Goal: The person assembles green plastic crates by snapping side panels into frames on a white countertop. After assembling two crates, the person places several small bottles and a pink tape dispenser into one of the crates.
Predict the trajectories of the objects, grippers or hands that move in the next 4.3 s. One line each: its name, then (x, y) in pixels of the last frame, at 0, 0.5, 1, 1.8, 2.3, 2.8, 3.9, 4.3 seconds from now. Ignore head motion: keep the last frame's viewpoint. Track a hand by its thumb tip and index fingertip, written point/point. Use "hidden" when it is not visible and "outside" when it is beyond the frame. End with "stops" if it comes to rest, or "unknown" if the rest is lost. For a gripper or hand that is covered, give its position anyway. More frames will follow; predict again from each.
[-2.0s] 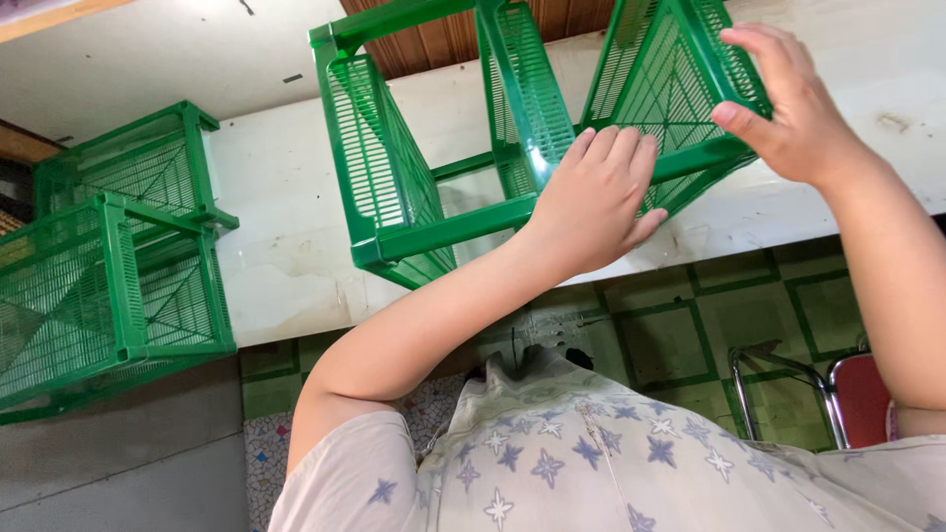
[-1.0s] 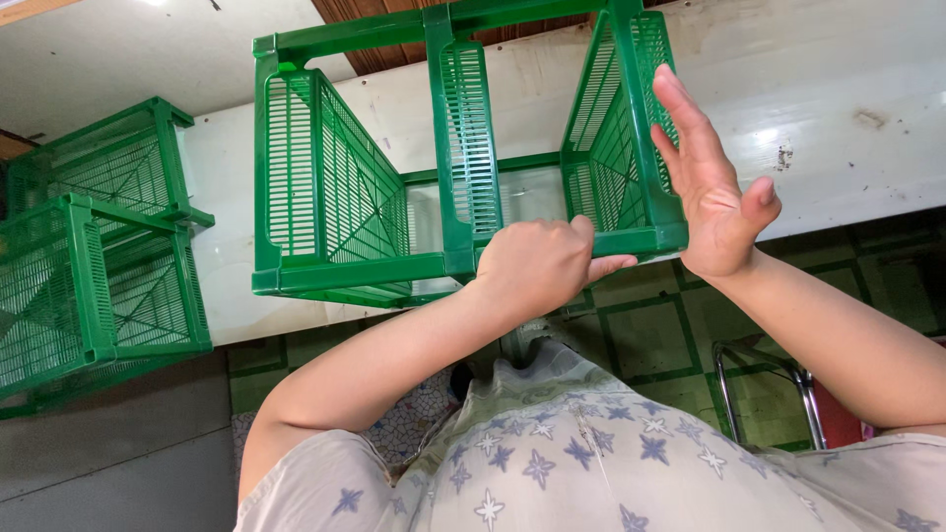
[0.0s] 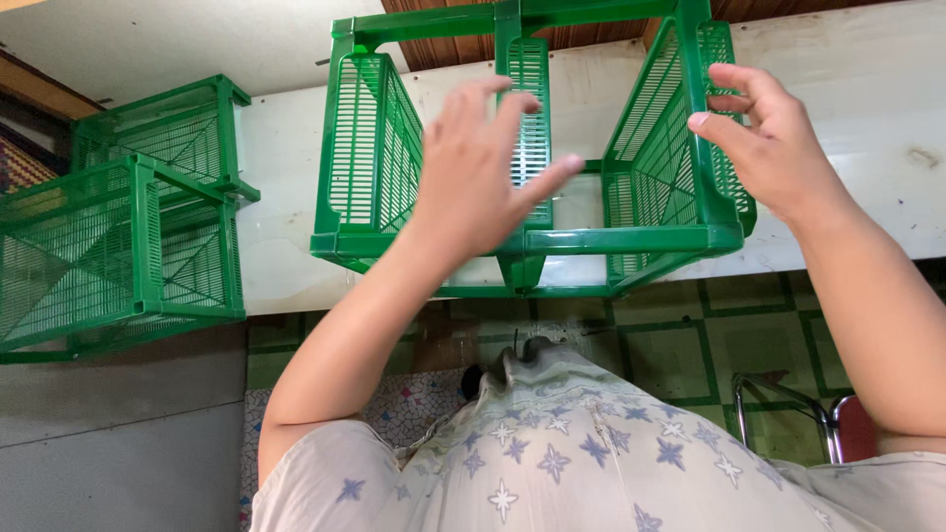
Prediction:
green three-tier plastic rack: (525, 148) (543, 152) (540, 143) (565, 134) (551, 145) (531, 150) (508, 148) (512, 147)
left hand: (568, 167)/(526, 114) (355, 103)/(362, 104) (340, 139)/(338, 110) (423, 252)/(405, 222) (436, 285)/(420, 269) (428, 296)/(402, 263) (373, 192)/(361, 185) (390, 185)/(334, 165)
right hand: (695, 122)/(708, 70) (700, 75)/(720, 47) (731, 86)/(735, 56) (731, 184)/(749, 176) (685, 240)/(698, 239) (657, 280)/(685, 269) (403, 270)/(439, 250) (406, 268)/(438, 242)

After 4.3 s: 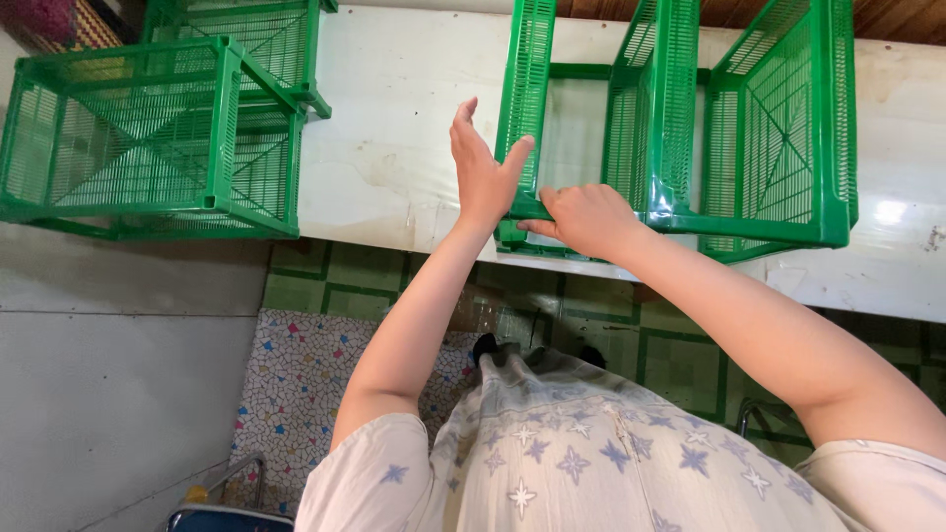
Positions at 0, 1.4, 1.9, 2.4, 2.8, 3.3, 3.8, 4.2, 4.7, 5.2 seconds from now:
green three-tier plastic rack: (668, 126) (676, 107) (675, 111) (707, 104) (689, 116) (668, 118) (671, 129) (692, 127) (713, 128) (702, 130)
left hand: (528, 138)/(469, 100) (790, 246)/(746, 221) (782, 249)/(740, 225) (788, 194)/(776, 135) (565, 74)/(534, 30) (512, 80)/(519, 80) (505, 105)/(497, 93) (498, 145)/(487, 108) (493, 182)/(500, 168) (505, 240)/(508, 231)
right hand: (522, 233)/(559, 212) outside/(890, 97) outside/(903, 96) (804, 160)/(832, 114) (812, 115)/(834, 79) (800, 116)/(817, 82) (821, 138)/(825, 114) (825, 189)/(857, 149) (816, 225)/(851, 207) (781, 254)/(804, 250)

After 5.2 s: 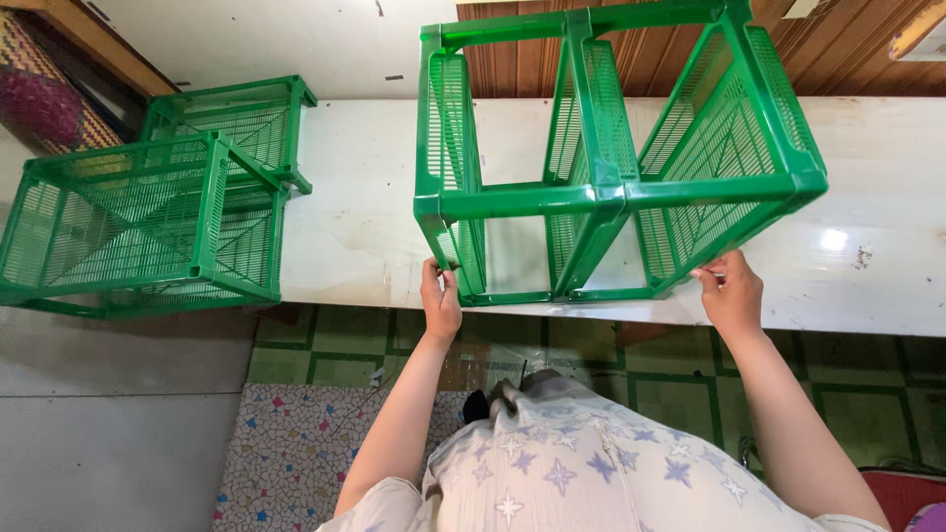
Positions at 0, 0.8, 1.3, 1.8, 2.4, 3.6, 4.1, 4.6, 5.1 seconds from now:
green three-tier plastic rack: (599, 163) (566, 161) (558, 142) (566, 140) (591, 138) (585, 138) (580, 124) (586, 144) (591, 144)
left hand: (447, 269)/(450, 262) (361, 180)/(358, 152) (390, 130)/(394, 107) (422, 132)/(389, 98) (603, 196)/(599, 150) (749, 213)/(685, 206) (751, 199)/(730, 110) (451, 74)/(410, 58) (412, 90)/(419, 89)
right hand: (697, 268)/(714, 263) (516, 259)/(519, 208) (440, 238)/(496, 216) (439, 239)/(499, 220) (650, 158)/(677, 116) (902, 127)/(790, 64) (752, 123)/(753, 76) (756, 79)/(752, 52) (758, 99)/(761, 47)

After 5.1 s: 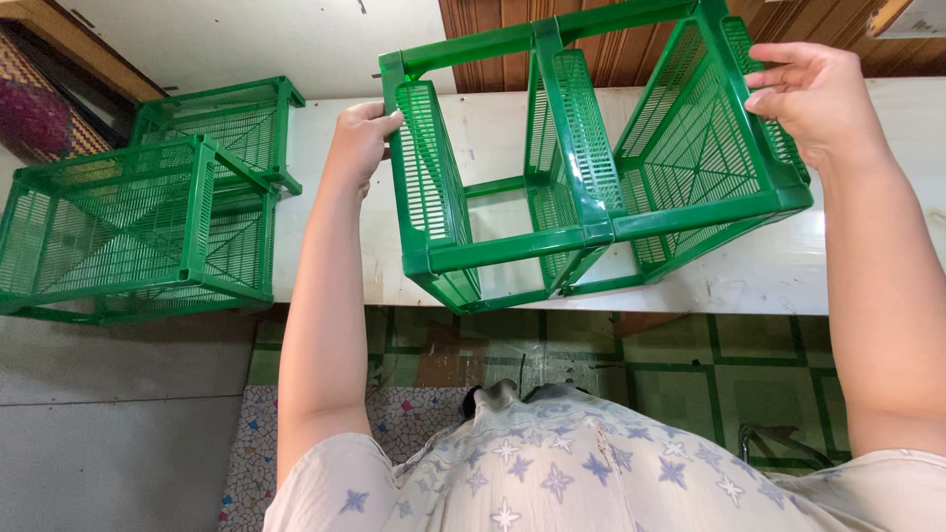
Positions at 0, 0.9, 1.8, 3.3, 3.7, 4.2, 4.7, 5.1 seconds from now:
green three-tier plastic rack: (584, 163) (574, 190) (581, 191) (547, 186) (556, 185) (563, 180) (561, 175) (567, 173)
left hand: (399, 114)/(406, 112) (417, 238)/(395, 208) (458, 300)/(444, 291) (409, 204)/(405, 196) (454, 209)/(409, 174) (605, 270)/(599, 217) (672, 280)/(641, 263) (682, 282)/(639, 274)
right hand: (752, 107)/(753, 54) (732, 241)/(751, 223) (694, 297)/(709, 302) (446, 282)/(501, 276) (455, 278)/(501, 266) (654, 207)/(665, 162) (784, 198)/(734, 142) (808, 198)/(738, 142)

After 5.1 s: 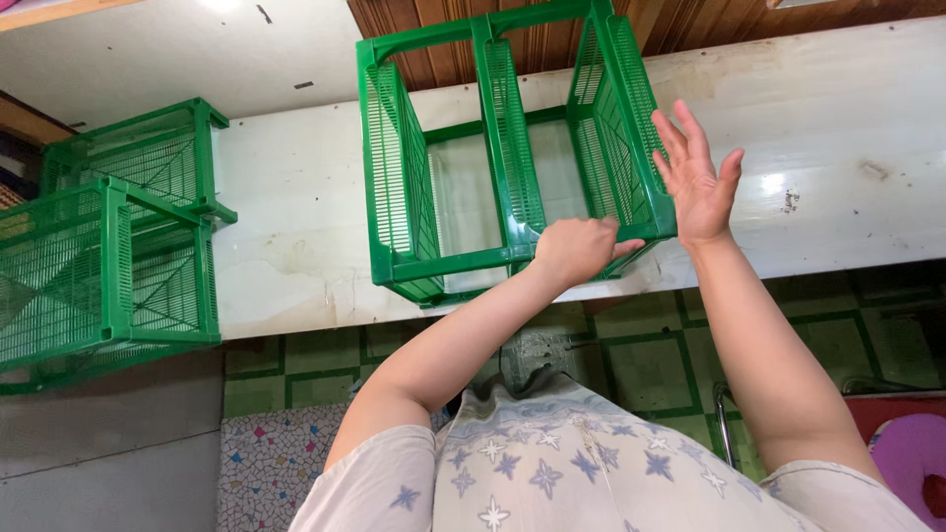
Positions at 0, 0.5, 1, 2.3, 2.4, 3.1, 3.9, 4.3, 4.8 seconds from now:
green three-tier plastic rack: (510, 151) (511, 166) (511, 166) (538, 167) (540, 164) (486, 170) (481, 160) (478, 151) (487, 133)
left hand: (640, 246)/(598, 243) (638, 251)/(613, 211) (411, 205)/(376, 176) (361, 255)/(354, 243) (366, 259)/(350, 249) (264, 275)/(258, 220) (413, 271)/(336, 233) (261, 245)/(217, 236) (260, 158)/(278, 143)
right hand: (747, 149)/(678, 99) (631, 180)/(636, 125) (515, 278)/(509, 241) (490, 238)/(490, 212) (503, 219)/(506, 190) (665, 101)/(642, 100) (642, 119)/(635, 106) (691, 140)/(670, 118) (681, 172)/(671, 141)

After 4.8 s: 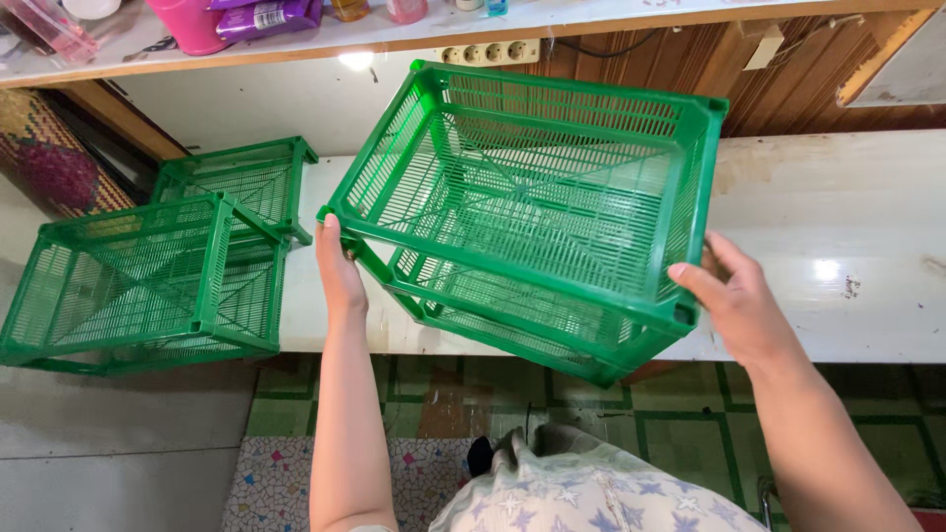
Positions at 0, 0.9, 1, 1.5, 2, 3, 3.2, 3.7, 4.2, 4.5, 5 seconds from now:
green three-tier plastic rack: (525, 219) (615, 168) (619, 164) (635, 156) (629, 171) stops
green two-tier plastic rack: (140, 284) (140, 284) (140, 284) (140, 284) (140, 284) (140, 284) (155, 325) (160, 336) (190, 341) (223, 322) (304, 267)
left hand: (328, 218)/(344, 208) (485, 183)/(478, 169) (491, 174)/(484, 161) (504, 166)/(491, 151) (472, 282)/(419, 261) (254, 338)/(208, 323) (244, 326)/(228, 321) (250, 330)/(237, 324) (237, 334)/(220, 325) (221, 319)/(221, 321) (218, 294)/(229, 281)
right hand: (675, 270)/(669, 242) (823, 127)/(805, 128) (834, 132)/(829, 135) (849, 129)/(854, 119) (672, 252)/(686, 243) (385, 362)/(375, 341) (380, 363)/(370, 344) (376, 361)/(365, 343) (333, 375)/(326, 350) (306, 392)/(297, 355) (318, 367)/(331, 328)

